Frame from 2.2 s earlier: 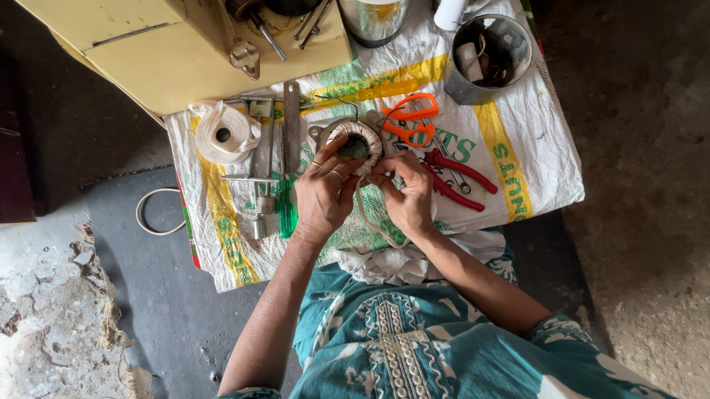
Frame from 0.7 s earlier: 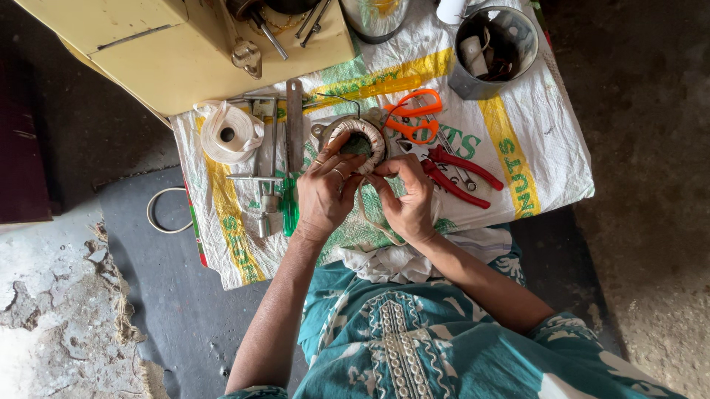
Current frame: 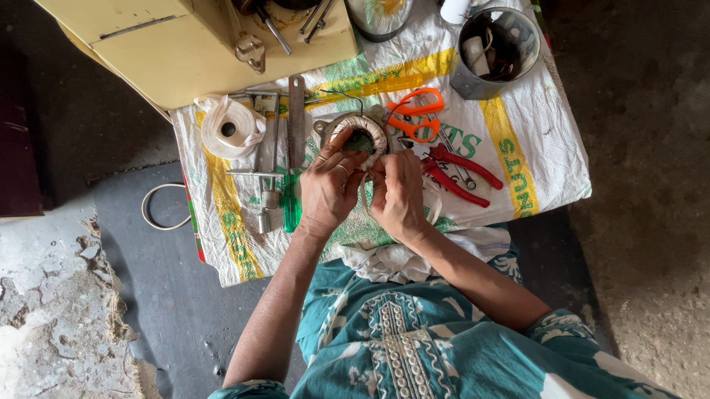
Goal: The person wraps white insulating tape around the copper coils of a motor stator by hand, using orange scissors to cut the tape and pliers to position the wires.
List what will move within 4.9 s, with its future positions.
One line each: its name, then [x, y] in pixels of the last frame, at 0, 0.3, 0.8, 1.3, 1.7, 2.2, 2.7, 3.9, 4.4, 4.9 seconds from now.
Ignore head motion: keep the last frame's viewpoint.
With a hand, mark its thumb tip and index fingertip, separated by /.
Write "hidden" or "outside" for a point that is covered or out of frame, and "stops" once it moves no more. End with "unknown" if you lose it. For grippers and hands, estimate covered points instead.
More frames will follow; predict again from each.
strip of white insulating tape: [365, 199] [434, 212] [366, 211] [368, 214] [382, 226] [373, 218] [377, 220] [382, 222] [370, 208] [368, 207]
left hand: [359, 168]/[366, 153] [355, 168]/[366, 148] [367, 168]/[368, 165] [366, 168]/[364, 169] [365, 168]/[368, 161] [364, 169]/[367, 162] [356, 182]/[363, 170] [372, 165]/[367, 153] [369, 154]/[372, 143] [381, 155]/[369, 153]
right hand: [382, 174]/[381, 171] [374, 192]/[371, 183] [384, 172]/[385, 166] [386, 167]/[385, 161] [381, 161]/[384, 157] [390, 169]/[389, 165] [384, 168]/[386, 164] [381, 171]/[385, 165] [387, 178]/[391, 166] [377, 173]/[372, 177]

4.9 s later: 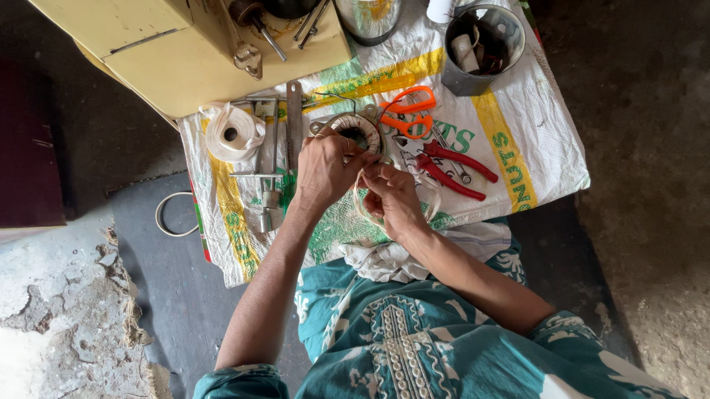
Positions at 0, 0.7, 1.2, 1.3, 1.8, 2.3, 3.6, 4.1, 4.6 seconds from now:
orange-handled scissors: [395, 113] [395, 113] [395, 113] [395, 113] [395, 113] [395, 113] [434, 191] [408, 203] [401, 200]
strip of white insulating tape: [359, 206] [433, 212] [431, 213] [431, 214] [428, 211] [350, 187] [373, 232] [364, 227] [366, 228]
tape-wrapped motor stator: [353, 141] [352, 142] [350, 143] [350, 143] [331, 141] stops
left hand: [370, 155]/[359, 154] [366, 172]/[363, 159] [363, 176]/[362, 163] [363, 175]/[363, 163] [350, 180]/[339, 162] [344, 190]/[340, 186] [341, 177]/[340, 182] [340, 179]/[342, 179] [345, 183]/[346, 184]
right hand: [367, 173]/[362, 177] [351, 210]/[352, 209] [350, 215]/[357, 220] [349, 215]/[356, 221] [349, 207]/[351, 208] [367, 208]/[363, 205] [483, 214]/[469, 197] [440, 234]/[415, 199] [429, 227]/[412, 198]

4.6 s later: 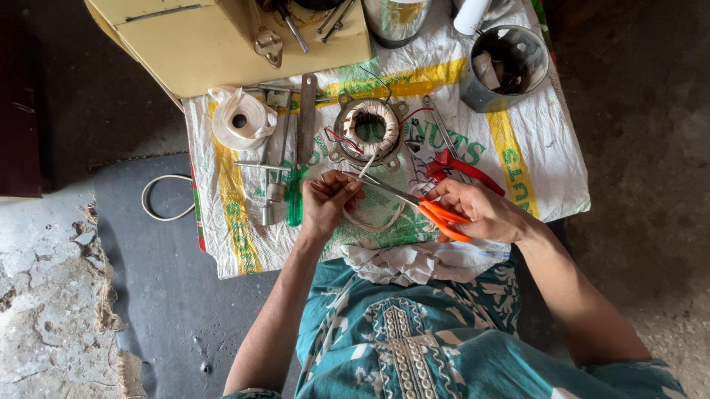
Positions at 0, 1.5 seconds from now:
orange-handled scissors: [419, 203] [448, 122]
left hand: [357, 183]/[358, 184] [367, 171]/[355, 158]
right hand: [441, 232]/[425, 203] [449, 162]/[460, 129]

